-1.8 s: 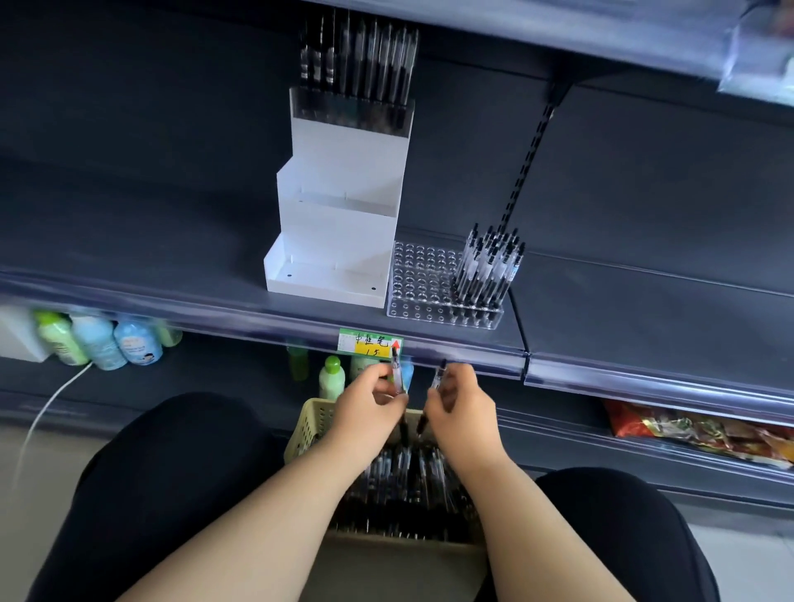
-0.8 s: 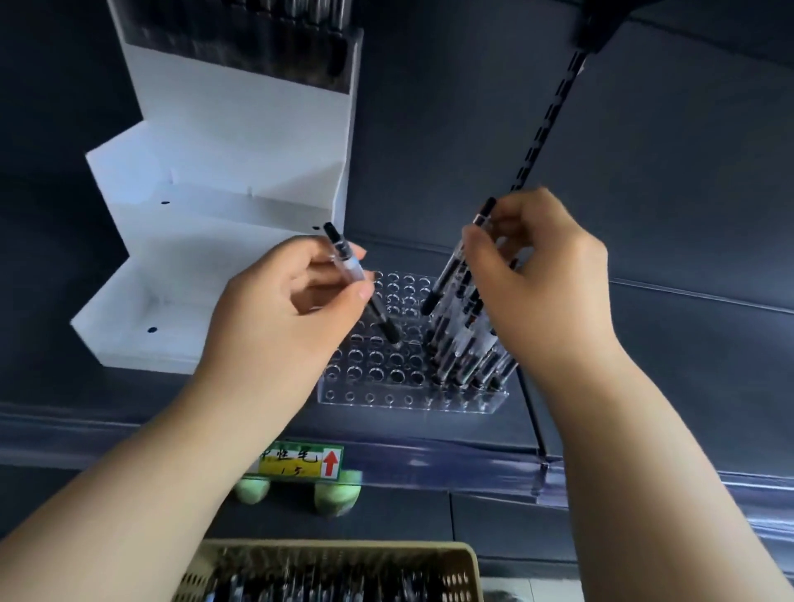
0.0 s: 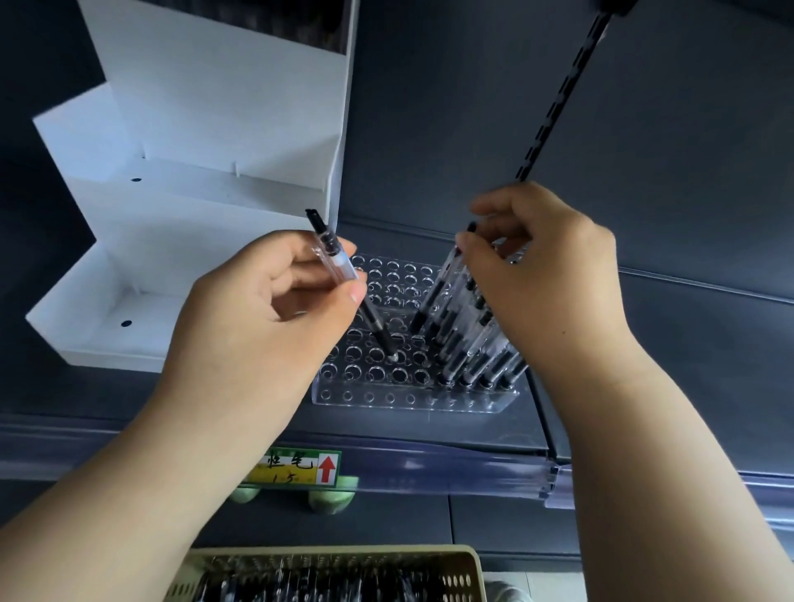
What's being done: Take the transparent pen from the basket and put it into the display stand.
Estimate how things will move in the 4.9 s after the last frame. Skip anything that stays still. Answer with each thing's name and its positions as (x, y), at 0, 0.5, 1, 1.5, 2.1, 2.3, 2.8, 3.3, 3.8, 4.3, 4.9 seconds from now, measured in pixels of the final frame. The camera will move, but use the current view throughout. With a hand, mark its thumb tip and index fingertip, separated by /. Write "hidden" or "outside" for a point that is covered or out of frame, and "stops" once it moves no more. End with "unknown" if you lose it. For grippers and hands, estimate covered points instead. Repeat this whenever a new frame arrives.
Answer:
transparent pen with black tip: (352, 284) (363, 291) (416, 272) (438, 283) stops
transparent pen with black tip: hidden hidden hidden hidden hidden hidden hidden hidden hidden (328, 599) outside
left hand: (368, 284)/(369, 250) (389, 285)/(377, 259) (424, 281)/(422, 245) (444, 301)/(434, 286) (420, 306)/(412, 276) (366, 379)/(371, 363) outside/(319, 570) outside outside outside outside
right hand: (462, 226)/(465, 196) (479, 226)/(453, 228) (473, 230)/(443, 221) (503, 223)/(470, 225) (474, 258)/(457, 240) (426, 375)/(416, 351) outside outside outside outside outside

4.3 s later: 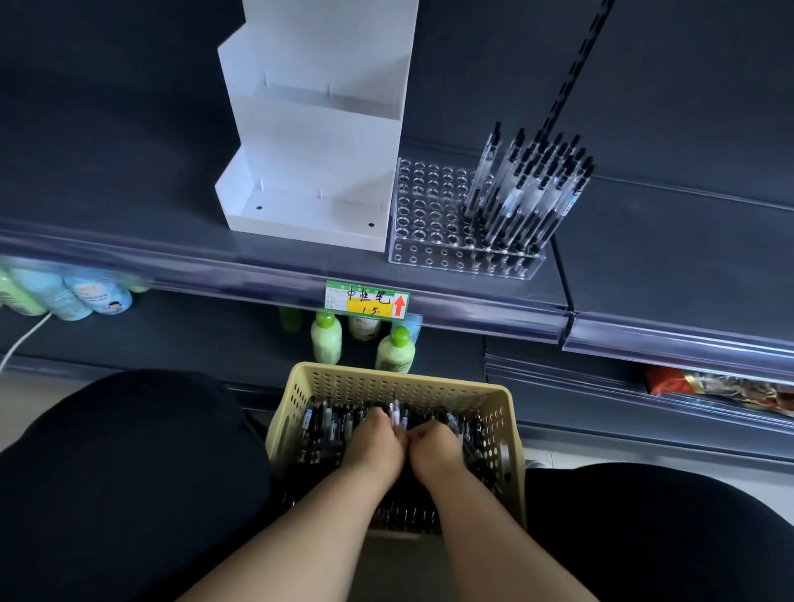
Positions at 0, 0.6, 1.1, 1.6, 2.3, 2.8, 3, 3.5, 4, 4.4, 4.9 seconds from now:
transparent pen with black tip: (395, 420) (379, 417) (394, 393) (416, 247) (446, 153) (440, 161) (441, 169) (460, 163) (490, 172) (490, 193) (487, 205)
transparent pen with black tip: hidden (407, 414) (436, 403) (530, 222) (500, 144) (496, 158) (492, 162) (484, 170) hidden hidden hidden
left hand: (395, 424)/(385, 425) (378, 422)/(372, 419) (400, 396)/(394, 383) (429, 235)/(424, 223) (450, 149)/(451, 145) (448, 153)/(436, 150) (447, 157)/(437, 155) (470, 159)/(465, 151) (501, 179)/(503, 165) (497, 202)/(490, 198) (451, 229)/(453, 216)
right hand: (409, 436)/(403, 456) (390, 438)/(407, 439) (425, 396)/(435, 393) (543, 196)/(538, 205) (514, 119)/(509, 106) (515, 131)/(503, 127) (503, 140)/(497, 123) (501, 151)/(497, 144) (507, 145)/(504, 138) (521, 136)/(514, 137) (530, 133)/(524, 134)

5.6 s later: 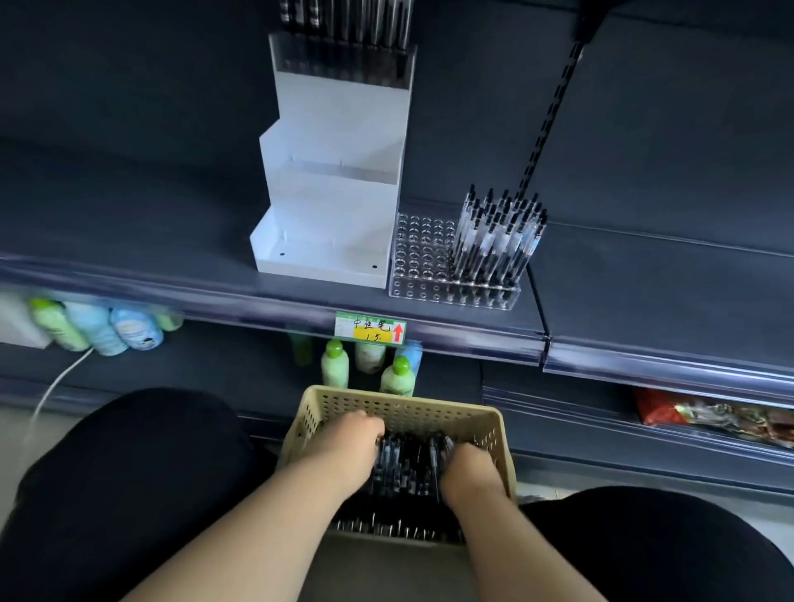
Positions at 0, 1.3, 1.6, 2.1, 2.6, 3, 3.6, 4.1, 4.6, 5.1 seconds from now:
transparent pen with black tip: hidden (435, 451) (441, 451) (418, 411) (408, 307) (414, 204) (403, 192) (397, 190) (432, 192) (448, 216)
transparent pen with black tip: hidden (468, 443) (460, 433) (441, 390) (460, 297) (477, 179) (453, 203) (444, 210) (447, 204) hidden
left hand: (369, 435)/(381, 426) (439, 437)/(429, 444) (441, 435)/(437, 437) (417, 383)/(413, 367) (403, 280)/(405, 263) (408, 180)/(411, 156) (397, 166)/(397, 150) (390, 161)/(388, 147) (427, 169)/(429, 146) (450, 211)/(452, 206)
right hand: (459, 473)/(454, 470) (470, 423)/(477, 418) (461, 420)/(464, 414) (452, 363)/(445, 359) (477, 283)/(480, 276) (488, 158)/(499, 146) (453, 180)/(461, 166) (461, 180)/(456, 179) (469, 172)/(462, 170) (485, 173)/(475, 173)

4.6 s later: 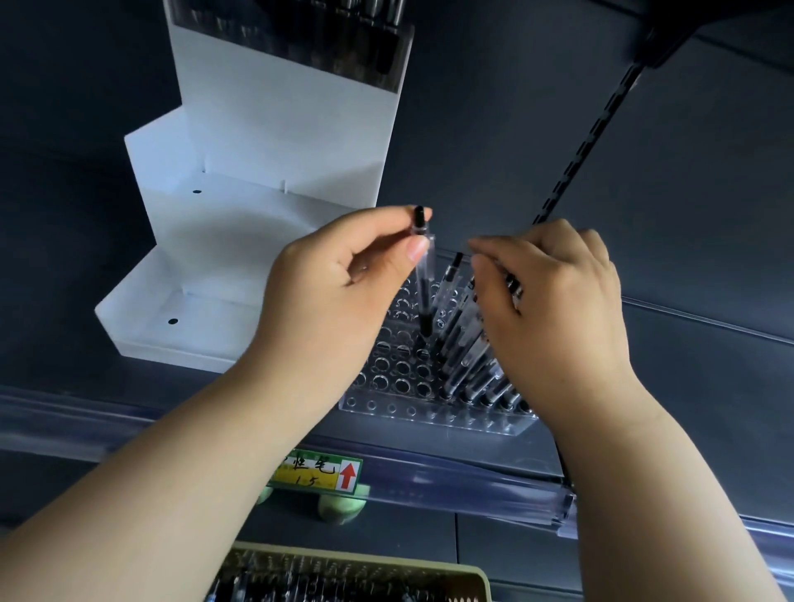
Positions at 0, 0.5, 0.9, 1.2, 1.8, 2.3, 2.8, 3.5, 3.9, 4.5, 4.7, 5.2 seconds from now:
transparent pen with black tip: (423, 276) (440, 296) (442, 296) (441, 297) (441, 297) (441, 297) (441, 297) (441, 297) (441, 297) (441, 297) hidden hidden
transparent pen with black tip: hidden hidden hidden hidden hidden hidden hidden outside outside (378, 452) (407, 338) (393, 290)
transparent pen with black tip: hidden hidden hidden hidden hidden hidden hidden outside outside (449, 518) (509, 370) (475, 296)
left hand: (420, 242)/(427, 203) (444, 295)/(449, 287) (441, 293)/(442, 291) (401, 322)/(421, 304) (312, 570)/(341, 508) outside/(299, 596) outside outside outside (390, 453)/(392, 423) (422, 355)/(426, 331) (412, 309)/(408, 279)
right hand: (489, 250)/(473, 238) (514, 256)/(493, 246) (514, 260)/(496, 244) (519, 320)/(500, 292) (410, 595)/(403, 549) outside outside outside outside (461, 458)/(491, 416) (513, 337)/(538, 330) (478, 269)/(485, 260)

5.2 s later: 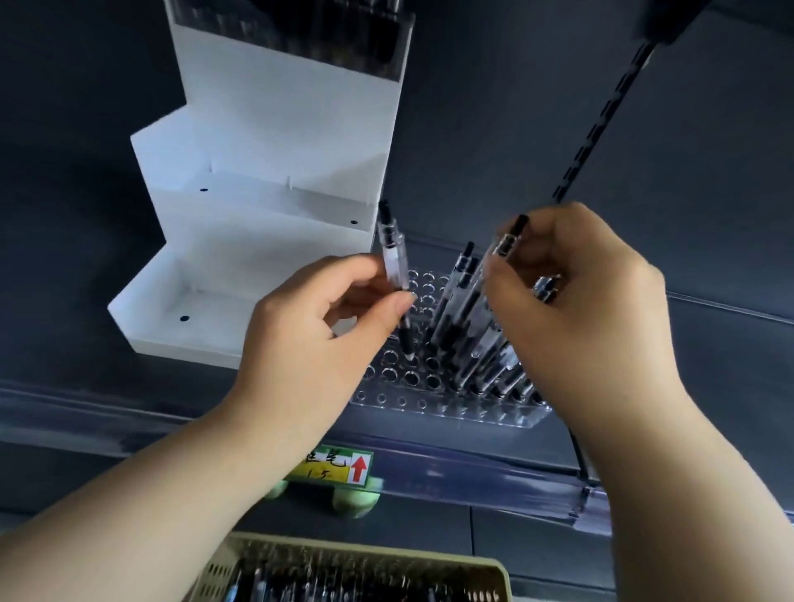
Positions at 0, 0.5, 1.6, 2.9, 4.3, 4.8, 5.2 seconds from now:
transparent pen with black tip: (398, 279) (402, 301) (449, 325) hidden hidden hidden hidden
transparent pen with black tip: (483, 283) (469, 294) hidden hidden hidden hidden hidden
left hand: (418, 299)/(414, 267) (410, 321)/(408, 294) (452, 353)/(455, 319) (421, 436)/(425, 392) outside (367, 598)/(363, 571) (346, 596)/(344, 557)
right hand: (486, 256)/(493, 245) (467, 269)/(475, 252) (475, 280)/(472, 267) (451, 444)/(449, 437) outside outside outside

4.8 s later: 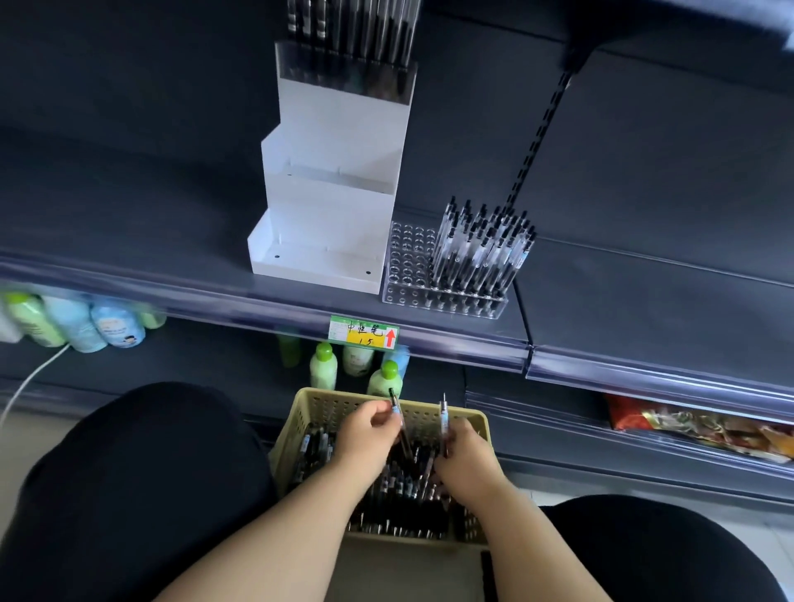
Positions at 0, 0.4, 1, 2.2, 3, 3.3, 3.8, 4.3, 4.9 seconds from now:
transparent pen with blue label: (401, 422) (389, 388) (404, 236) (377, 188) (376, 186) (377, 186) (378, 190) (419, 201) (434, 218)
transparent pen with black tip: (444, 428) (463, 397) (478, 220) (434, 204) (436, 203) (435, 207) (424, 223) (427, 212) hidden
left hand: (398, 414)/(394, 407) (390, 374)/(387, 362) (405, 231)/(408, 213) (382, 185)/(382, 172) (382, 185)/(383, 171) (382, 186)/(384, 171) (386, 188)/(384, 172) (423, 207)/(424, 189) (436, 231)/(433, 225)
right hand: (441, 459)/(439, 435) (458, 387)/(464, 391) (479, 219)/(486, 191) (429, 195)/(435, 175) (434, 191)/(441, 180) (431, 191)/(440, 179) (434, 191)/(430, 196) (441, 178)/(436, 197) (458, 174)/(453, 198)

